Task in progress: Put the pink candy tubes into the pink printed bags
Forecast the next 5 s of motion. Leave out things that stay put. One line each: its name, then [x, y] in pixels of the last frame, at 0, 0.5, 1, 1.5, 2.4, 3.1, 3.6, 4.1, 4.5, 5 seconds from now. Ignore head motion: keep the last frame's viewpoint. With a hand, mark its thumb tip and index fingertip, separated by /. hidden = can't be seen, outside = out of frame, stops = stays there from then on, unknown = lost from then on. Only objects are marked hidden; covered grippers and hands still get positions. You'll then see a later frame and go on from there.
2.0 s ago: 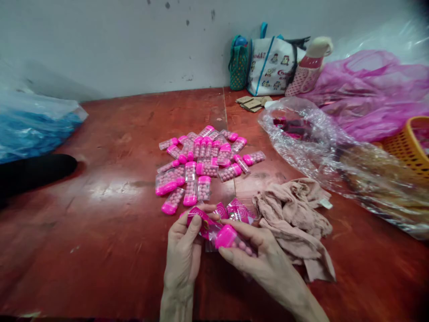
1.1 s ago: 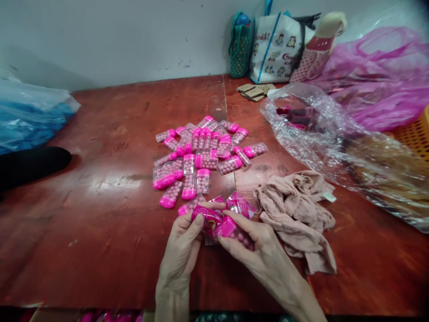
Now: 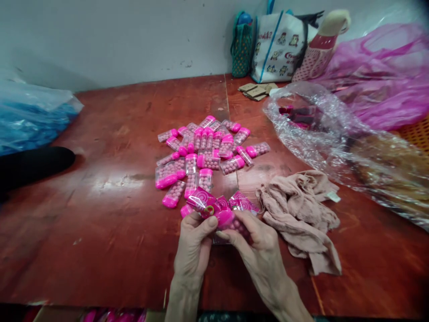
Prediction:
pink-capped candy tube: [232, 223] [226, 222] [231, 224] [225, 231] [214, 230] [220, 251] [199, 227] [192, 222] [186, 220] [183, 219]
pink printed bag: [205, 204] [207, 200] [218, 197] [214, 209] [202, 195] [247, 211] [231, 238] [223, 222] [215, 218] [213, 213]
left hand: [221, 216]/[214, 208] [216, 215]/[212, 210] [213, 211]/[224, 211] [220, 214]/[231, 222] [212, 225]/[214, 213] [222, 238]/[225, 237] [218, 226]/[212, 216] [212, 219]/[200, 210] [205, 216]/[196, 212] [204, 215]/[193, 210]
right hand: [223, 228]/[225, 222] [225, 231]/[225, 210] [220, 229]/[220, 236] [218, 236]/[212, 236] [232, 233]/[227, 217] [256, 204]/[253, 216] [234, 220]/[234, 240] [232, 230]/[228, 223] [230, 227]/[226, 213] [233, 214]/[229, 216]

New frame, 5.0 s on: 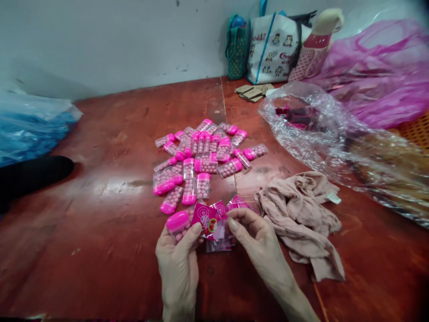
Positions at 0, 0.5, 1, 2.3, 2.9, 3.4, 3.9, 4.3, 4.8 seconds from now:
pink-capped candy tube: [180, 227] [180, 229] [181, 231] [189, 239] [198, 243] [187, 254] [157, 254] [167, 264] [208, 281]
pink printed bag: [210, 220] [211, 224] [214, 228] [227, 238] [229, 237] [225, 247] [199, 242] [203, 233] [216, 239]
left hand: [201, 222]/[190, 218] [202, 222]/[190, 216] [202, 226]/[190, 222] [211, 236]/[198, 228] [218, 245]/[209, 233] [213, 254]/[201, 244] [185, 249]/[171, 239] [197, 250]/[178, 244] [210, 263]/[200, 238]
right hand: [230, 220]/[227, 222] [225, 227]/[224, 223] [229, 227]/[226, 224] [227, 235]/[220, 222] [233, 240]/[219, 230] [223, 243]/[218, 235] [252, 225]/[245, 214] [182, 297]/[190, 259] [210, 281]/[217, 280]

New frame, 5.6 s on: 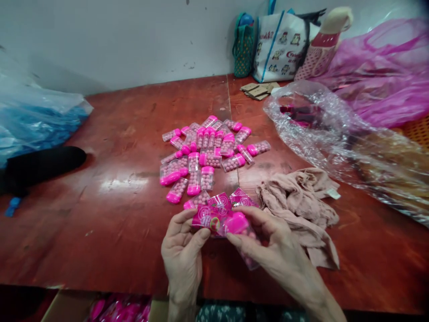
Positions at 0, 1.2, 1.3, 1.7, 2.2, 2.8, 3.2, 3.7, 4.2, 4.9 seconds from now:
pink-capped candy tube: [243, 237] [232, 222] [236, 221] [237, 224] [237, 222] [235, 221] [233, 214] [227, 217] [228, 224] [225, 217]
pink printed bag: [211, 220] [210, 201] [212, 200] [211, 202] [217, 202] [229, 197] [237, 197] [234, 201] [229, 211] [222, 211]
left hand: [209, 227]/[194, 212] [220, 212]/[215, 213] [222, 210]/[218, 211] [219, 212]/[216, 216] [230, 213]/[230, 212] [233, 217]/[230, 207] [238, 221]/[233, 214] [234, 220]/[220, 202] [222, 216]/[221, 208] [224, 212]/[227, 207]
right hand: [230, 234]/[229, 218] [225, 223]/[227, 218] [227, 222]/[228, 215] [225, 224]/[232, 213] [230, 220]/[237, 207] [241, 206]/[231, 212] [239, 203]/[233, 206] [231, 210]/[231, 219] [223, 215]/[221, 220] [223, 232]/[226, 234]

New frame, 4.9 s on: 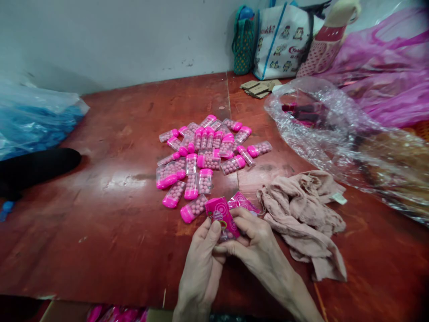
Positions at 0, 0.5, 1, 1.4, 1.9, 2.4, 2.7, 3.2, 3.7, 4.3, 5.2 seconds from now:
pink-capped candy tube: [224, 225] [133, 262] hidden hidden hidden hidden hidden hidden hidden hidden hidden
pink printed bag: [221, 218] [121, 255] hidden hidden hidden hidden hidden hidden hidden hidden hidden
pink-capped candy tube: [233, 165] [233, 165] [233, 165] [233, 165] [230, 162] [228, 158] [185, 227] [193, 236] stops
pink printed bag: hidden [219, 222] [219, 222] [219, 222] [219, 222] [219, 222] [219, 222] [219, 222] [226, 210] [233, 222] [236, 242]
crumpled beige cloth: [302, 214] [302, 214] [307, 207] [301, 199] [301, 197] [303, 200] [304, 211] stops
left hand: [222, 221]/[226, 214] [140, 263]/[145, 258] [246, 263]/[247, 249] [286, 217]/[299, 211] [254, 177]/[261, 173] [233, 161]/[236, 158] [187, 220]/[178, 201] [187, 233]/[175, 217] [228, 234]/[233, 219] [236, 222]/[237, 216] [231, 240]/[224, 225]
right hand: [221, 242]/[224, 244] [253, 232]/[254, 212] [292, 211]/[285, 214] [308, 221]/[292, 213] [310, 208]/[297, 202] [308, 210]/[305, 207] [249, 232]/[248, 223] [254, 227]/[246, 230] [269, 223]/[262, 226] [252, 255]/[238, 240] [252, 242]/[242, 251]

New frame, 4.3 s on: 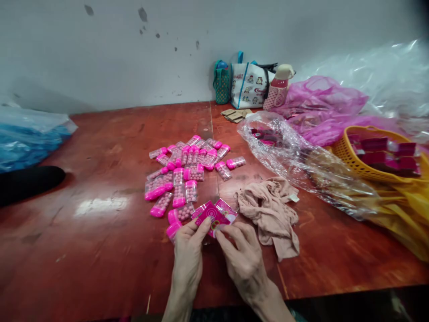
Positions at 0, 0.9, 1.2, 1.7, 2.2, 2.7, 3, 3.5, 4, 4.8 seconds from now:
pink-capped candy tube: [174, 233] [174, 233] [174, 233] [174, 233] [174, 233] [174, 233] [174, 233] [174, 233] [174, 233] [187, 241]
pink printed bag: [212, 220] [215, 236] [213, 240] [209, 250] [202, 250] [202, 249] [197, 247] [199, 247] [192, 255] [146, 256]
left hand: [213, 218]/[215, 215] [210, 235]/[205, 223] [205, 238]/[202, 235] [198, 243]/[198, 245] [190, 247]/[191, 243] [190, 251]/[194, 250] [187, 250]/[185, 250] [186, 251]/[188, 246] [187, 257]/[192, 248] [139, 252]/[138, 249]
right hand: [226, 244]/[215, 232] [226, 233]/[219, 242] [220, 238]/[213, 245] [214, 241]/[215, 251] [206, 247]/[206, 243] [210, 244]/[205, 251] [207, 245]/[203, 254] [210, 243]/[211, 259] [203, 250]/[205, 268] [184, 249]/[190, 247]

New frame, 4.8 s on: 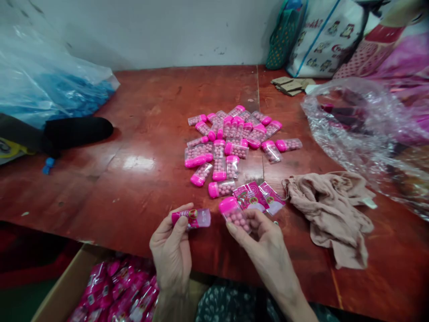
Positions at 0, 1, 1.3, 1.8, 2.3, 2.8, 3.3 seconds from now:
pink-capped candy tube: [235, 217] [245, 219] [243, 217] [239, 218] [243, 215] [234, 213] [229, 212]
pink printed bag: [191, 219] [217, 193] [217, 193] [218, 195] [227, 194] [220, 195] [215, 196]
left hand: [185, 214]/[184, 211] [220, 201]/[228, 200] [228, 202]/[230, 197] [225, 199]/[234, 197] [232, 205]/[240, 202] [231, 206]/[241, 210] [218, 205]/[229, 204]
right hand: [230, 224]/[234, 222] [242, 227]/[244, 219] [237, 227]/[235, 215] [236, 226]/[229, 219] [233, 225]/[233, 214] [227, 231]/[226, 228] [230, 223]/[227, 237]

